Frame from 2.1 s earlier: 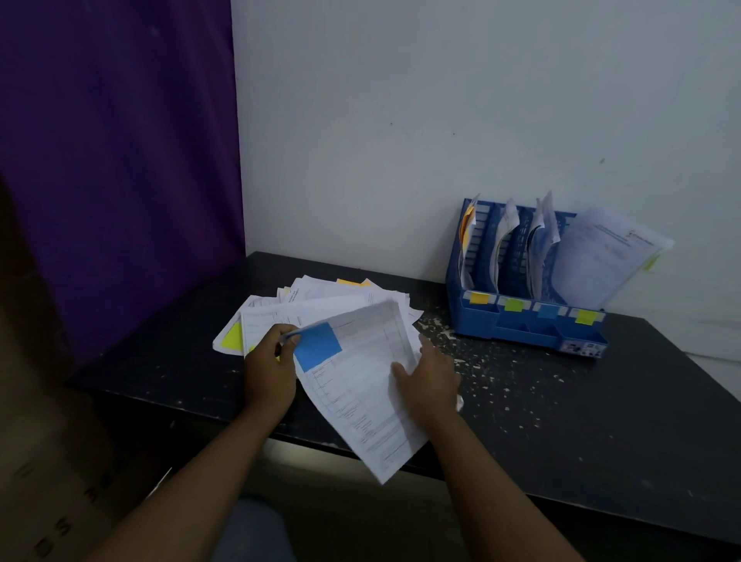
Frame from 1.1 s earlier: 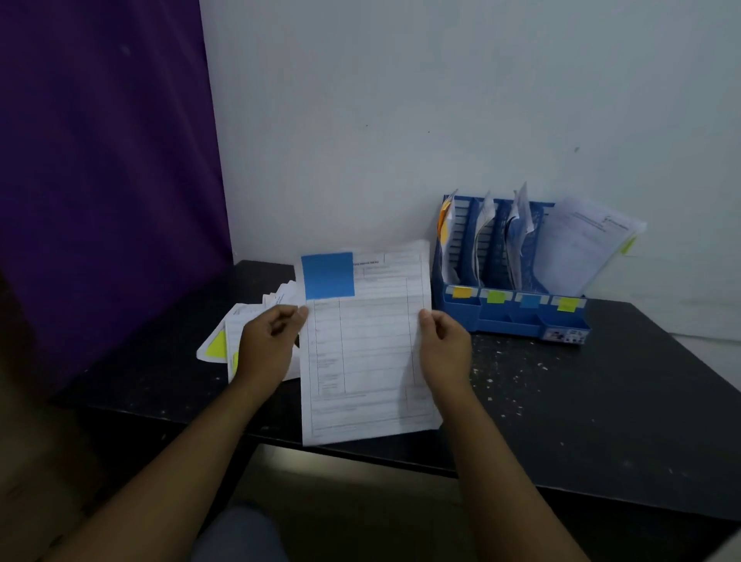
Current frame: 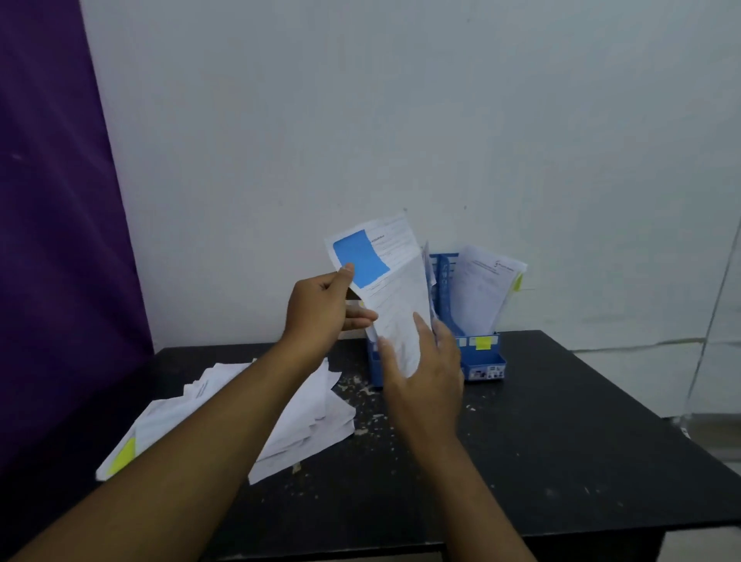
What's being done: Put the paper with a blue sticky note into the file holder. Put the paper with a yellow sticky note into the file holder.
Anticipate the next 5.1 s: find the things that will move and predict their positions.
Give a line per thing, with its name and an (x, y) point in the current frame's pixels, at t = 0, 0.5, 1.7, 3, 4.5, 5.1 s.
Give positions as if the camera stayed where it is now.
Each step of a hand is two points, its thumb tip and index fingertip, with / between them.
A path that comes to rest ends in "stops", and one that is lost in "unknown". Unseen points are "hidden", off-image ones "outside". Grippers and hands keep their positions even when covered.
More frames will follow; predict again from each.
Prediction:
table form with blue sticky note: (391, 295) (429, 251) (436, 284) hidden hidden hidden
paper with yellow sticky note: (289, 411) (289, 411) (289, 411) (289, 411) (258, 450) (283, 359)
left hand: (348, 264)/(360, 287) (411, 227)/(422, 241) (432, 264)/(431, 261) (177, 458)/(144, 448) (192, 422)/(201, 427) (213, 342)/(178, 334)
right hand: (388, 338)/(421, 314) (450, 319)/(451, 295) (443, 319)/(439, 315) (271, 446)/(275, 430) (294, 415)/(317, 378) (348, 365)/(340, 376)

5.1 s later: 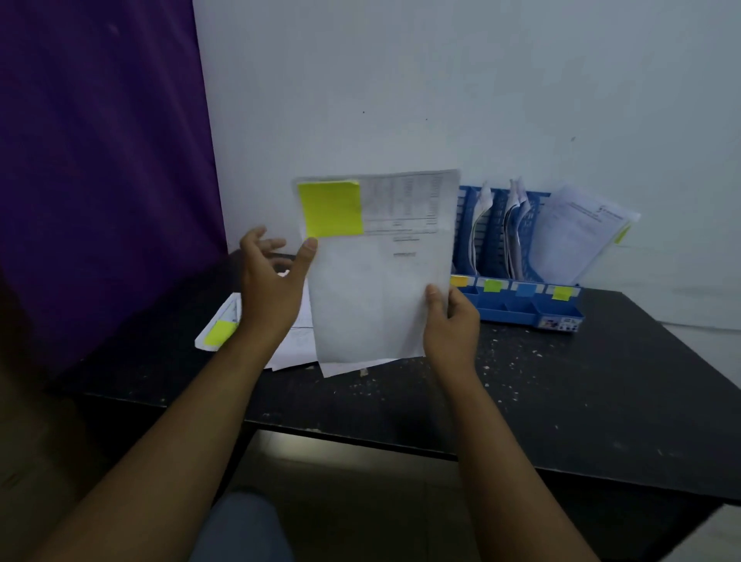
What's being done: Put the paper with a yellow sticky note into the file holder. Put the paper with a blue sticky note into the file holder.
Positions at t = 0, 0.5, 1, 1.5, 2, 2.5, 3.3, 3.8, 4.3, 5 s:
paper with yellow sticky note: (376, 269) (401, 252) (437, 275) (541, 232) (575, 195) (560, 232) (571, 236) stops
left hand: (311, 241)/(276, 228) (330, 255)/(333, 264) (387, 228)/(373, 254) (522, 163)/(484, 209) (576, 159)/(572, 188) (588, 186)/(586, 194) (497, 255)/(510, 250) (329, 327)/(339, 318) (270, 331)/(253, 316) (253, 314)/(252, 317)
right hand: (436, 286)/(424, 297) (459, 279)/(445, 279) (506, 288)/(493, 289) (544, 259)/(553, 251) (579, 252)/(570, 248) (571, 251)/(564, 247) (535, 277)/(551, 252) (400, 325)/(399, 301) (336, 339)/(347, 322) (350, 338)/(352, 327)

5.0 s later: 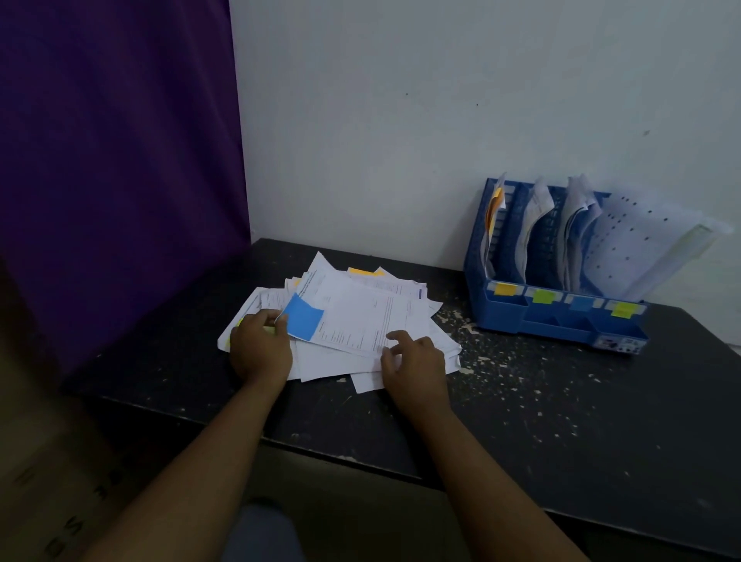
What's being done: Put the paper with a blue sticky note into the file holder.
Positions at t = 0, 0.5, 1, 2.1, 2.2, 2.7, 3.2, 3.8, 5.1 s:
letter form with blue sticky note: (353, 313) (358, 309) (421, 312) (505, 324) (514, 328) (650, 235) (644, 200) (593, 226) hidden
left hand: (280, 315)/(279, 318) (268, 301)/(273, 301) (346, 215)/(341, 209) (467, 234)/(458, 248) (490, 231)/(482, 243) (628, 169)/(630, 189) (674, 145)/(697, 167) (628, 180)/(639, 188) (324, 344)/(326, 330)
right hand: (386, 349)/(388, 336) (400, 356)/(408, 328) (473, 296)/(477, 290) (587, 308)/(573, 316) (592, 307)/(596, 298) (610, 318)/(628, 293) (637, 274)/(629, 248) (581, 270)/(577, 252) (391, 341)/(394, 321)

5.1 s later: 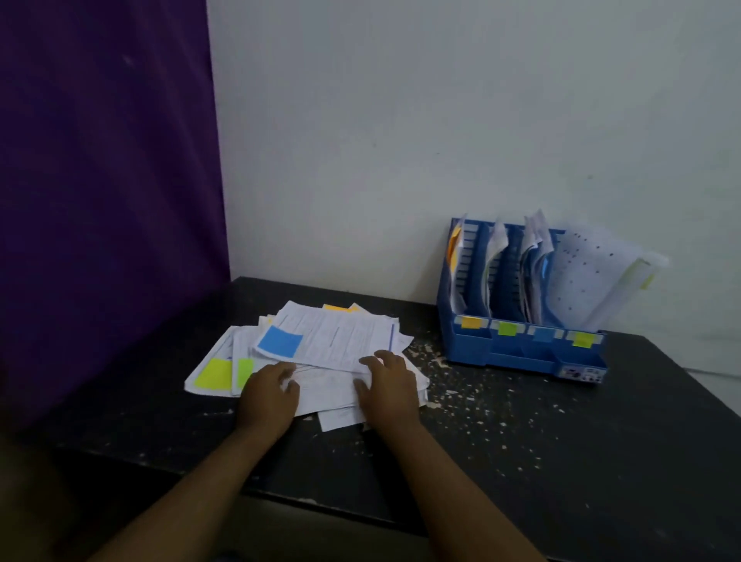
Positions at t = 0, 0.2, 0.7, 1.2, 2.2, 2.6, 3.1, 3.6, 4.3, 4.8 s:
blue-striped form with blue sticky note: (330, 337) (330, 337) (309, 330) (295, 358) (368, 379) (386, 368) (454, 402) (649, 284) (621, 234) (590, 253)
left hand: (292, 382)/(295, 368) (296, 383)/(300, 370) (296, 365)/(293, 386) (282, 367)/(286, 366) (304, 333)/(309, 337) (314, 323)/(316, 327) (365, 267)/(368, 286) (539, 193)/(523, 237) (572, 185)/(569, 215) (556, 229)/(566, 233)
right hand: (358, 377)/(362, 357) (339, 375)/(350, 353) (339, 360)/(344, 364) (318, 389)/(316, 389) (445, 342)/(436, 335) (459, 332)/(451, 324) (500, 338)/(502, 327) (529, 355)/(559, 335) (576, 300)/(560, 293) (543, 306)/(543, 296)

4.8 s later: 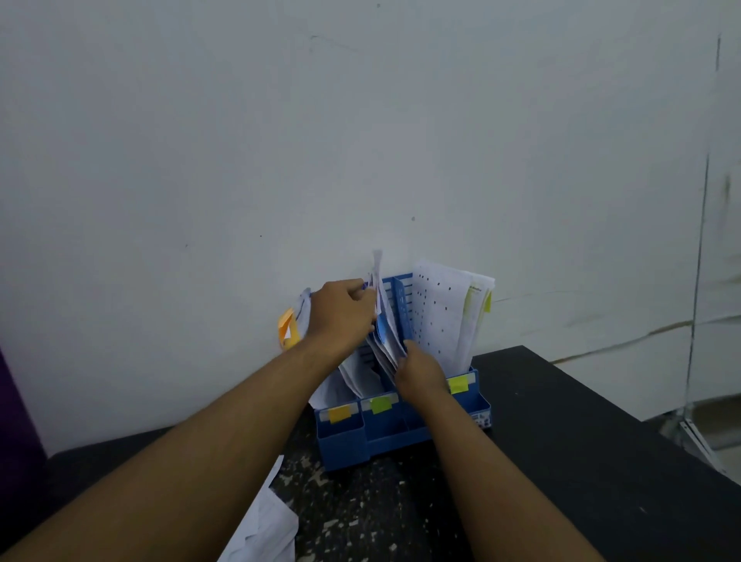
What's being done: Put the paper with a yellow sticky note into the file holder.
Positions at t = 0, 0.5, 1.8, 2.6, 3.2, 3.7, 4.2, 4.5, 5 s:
emblem paper with orange-yellow sticky note: hidden (127, 546) outside outside (104, 480) (193, 370) (238, 326) (262, 322) (294, 325)
left hand: (366, 293)/(367, 299) (282, 411)/(291, 397) outside outside (55, 454)/(87, 470) (137, 368)/(160, 371) (202, 328)/(220, 340) (242, 328)/(249, 350) (279, 347)/(283, 342)
right hand: (406, 364)/(405, 352) (385, 411)/(403, 373) outside/(239, 529) (228, 560)/(215, 551) outside/(181, 493) (253, 489)/(266, 425) (287, 425)/(288, 383) (307, 401)/(297, 369) (320, 393)/(317, 368)

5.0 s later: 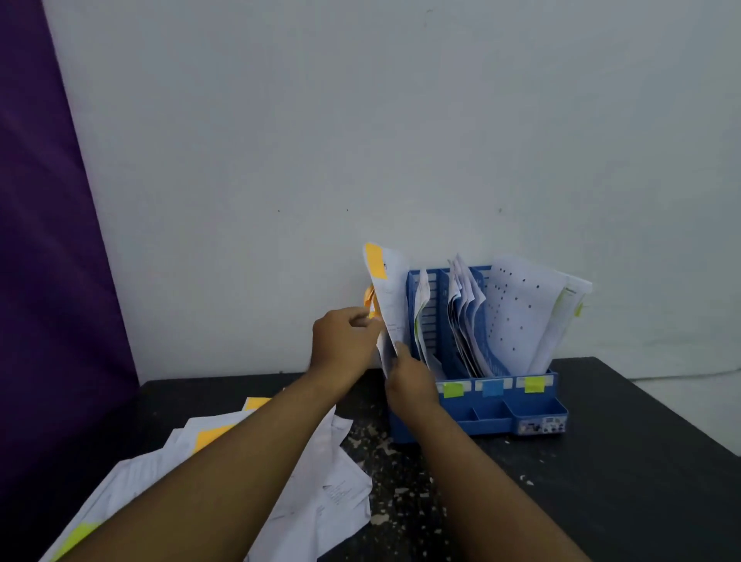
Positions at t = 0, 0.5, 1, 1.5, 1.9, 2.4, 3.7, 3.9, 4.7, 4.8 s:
emblem paper with orange-yellow sticky note: (390, 301) (381, 316) (382, 330) hidden hidden hidden hidden hidden hidden hidden
emblem paper with orange-yellow sticky note: (295, 492) (295, 492) (295, 492) (254, 506) (261, 482) (273, 411) (284, 401) (288, 386) (340, 422) (345, 394)
letterhead paper with orange-yellow sticky note: hidden hidden hidden hidden hidden (185, 319) outside stops
left hand: (377, 320)/(379, 316) (320, 364)/(319, 352) (259, 475)/(249, 450) (220, 538)/(159, 496) (167, 496)/(174, 487) (157, 426)/(156, 429) (165, 412)/(164, 411) (167, 399)/(168, 397) (231, 346)/(237, 378) (246, 330)/(248, 364)
right hand: (397, 370)/(394, 346) (390, 374)/(391, 354) (358, 423)/(370, 388) (267, 509)/(299, 454) (300, 494)/(321, 454) (332, 381)/(331, 383) (339, 380)/(330, 384) (347, 360)/(337, 360) (396, 391)/(413, 369) (382, 400)/(405, 375)

